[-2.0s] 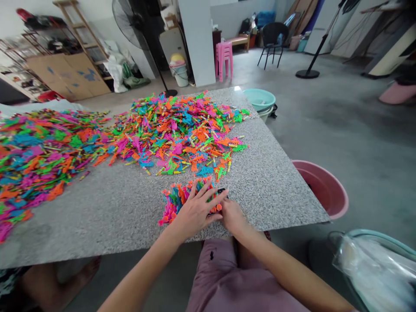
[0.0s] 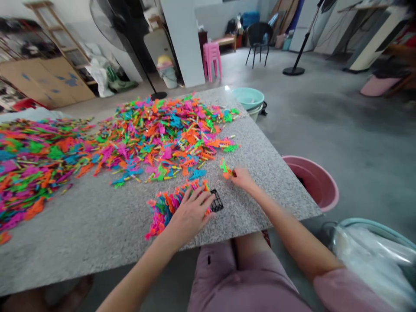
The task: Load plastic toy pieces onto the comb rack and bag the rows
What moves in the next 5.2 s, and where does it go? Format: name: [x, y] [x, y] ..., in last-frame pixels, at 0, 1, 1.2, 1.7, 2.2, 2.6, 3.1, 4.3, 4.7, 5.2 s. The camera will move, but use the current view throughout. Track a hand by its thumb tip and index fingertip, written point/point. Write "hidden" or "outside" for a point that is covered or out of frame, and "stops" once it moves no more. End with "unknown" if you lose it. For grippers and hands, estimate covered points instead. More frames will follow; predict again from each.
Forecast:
green plastic toy gun: [230, 148] [230, 148] [230, 148] [226, 159] [223, 169] [233, 160] [232, 185] hidden hidden hidden
orange plastic toy gun: hidden hidden hidden hidden hidden [226, 160] [226, 160] [226, 160] [232, 161] [218, 197]

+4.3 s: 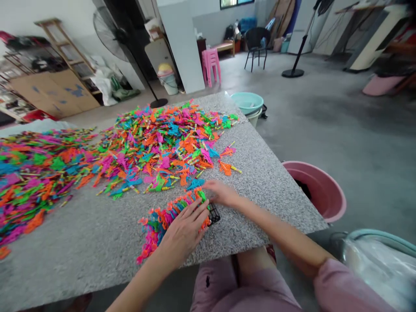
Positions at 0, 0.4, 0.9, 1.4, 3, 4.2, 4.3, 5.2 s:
black comb rack with row of colorful toys: [179, 223] [178, 223] [179, 224] [175, 225] [171, 224] [167, 228] [167, 229] [161, 232]
orange plastic toy gun: [226, 168] [231, 169] [216, 207] [209, 219] hidden hidden hidden hidden
magenta plastic toy gun: hidden hidden hidden hidden [206, 159] [208, 207] [209, 209] hidden
left hand: [206, 224]/[212, 211] [207, 226]/[212, 214] [207, 227]/[212, 215] [204, 226]/[214, 209] [205, 222]/[207, 199] [200, 221]/[206, 210] [200, 221]/[206, 210] [196, 229]/[205, 215]

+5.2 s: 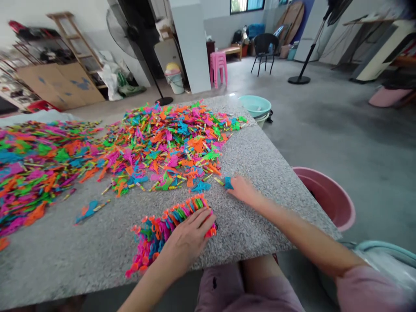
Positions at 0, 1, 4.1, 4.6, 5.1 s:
black comb rack with row of colorful toys: [174, 235] [176, 233] [241, 205] stops
clear plastic bag: hidden hidden outside outside [411, 255]

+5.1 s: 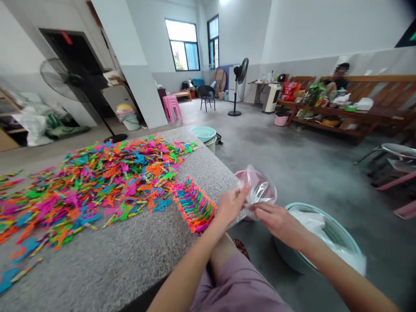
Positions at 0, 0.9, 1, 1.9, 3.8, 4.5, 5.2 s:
black comb rack with row of colorful toys: [194, 206] [194, 206] [194, 206] [200, 214] [213, 258] [212, 253] [215, 258]
clear plastic bag: [255, 189] [244, 182] [248, 192] [175, 182] [194, 205] [199, 206] [210, 237]
left hand: [247, 191]/[251, 200] [227, 178]/[230, 182] [219, 172]/[223, 177] [170, 207]/[168, 203] [186, 247]/[186, 247] [191, 243]/[194, 249] [196, 289]/[200, 288]
right hand: [261, 214]/[251, 218] [258, 186]/[260, 186] [260, 186]/[260, 189] [200, 192]/[199, 188] [223, 225]/[221, 222] [232, 237]/[221, 232] [248, 273]/[234, 264]

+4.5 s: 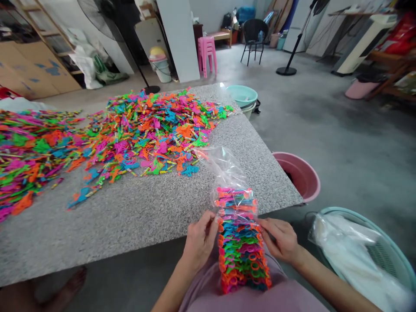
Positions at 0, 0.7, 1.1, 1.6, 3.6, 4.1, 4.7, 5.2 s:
black comb rack with row of colorful toys: [240, 242] [243, 246] outside hidden hidden hidden hidden hidden
clear plastic bag: [231, 186] [238, 221] [253, 208] [274, 175] hidden hidden hidden hidden
black comb rack with yellow label: hidden hidden hidden hidden [300, 171] [306, 169] [313, 167] [342, 166]
left hand: [218, 222]/[220, 228] [217, 263]/[222, 263] [219, 185]/[212, 189] [215, 120]/[214, 131] [259, 176]/[255, 166] [261, 181]/[254, 171] [258, 179]/[254, 170] [262, 178]/[256, 170]
right hand: [265, 232]/[253, 223] [278, 276]/[265, 263] [283, 179]/[274, 183] [364, 92]/[361, 120] [298, 179]/[294, 182] unknown

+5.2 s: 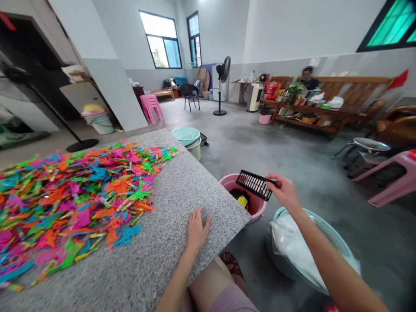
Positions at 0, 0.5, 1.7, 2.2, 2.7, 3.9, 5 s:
black comb rack with yellow label: [255, 185] [187, 246] [145, 292] [133, 290] [123, 294] [161, 265] [151, 264]
blue plastic toy gun: [127, 235] [127, 235] [127, 235] [127, 235] [131, 239] [133, 300] [122, 294]
left hand: [210, 215]/[206, 208] [166, 236]/[168, 230] [163, 308]/[145, 273] [135, 276]/[134, 284] [130, 247]/[127, 245] [186, 286]/[184, 272] [133, 304]/[138, 303]
right hand: [266, 183]/[266, 180] [211, 211]/[209, 210] [187, 240]/[188, 222] unknown

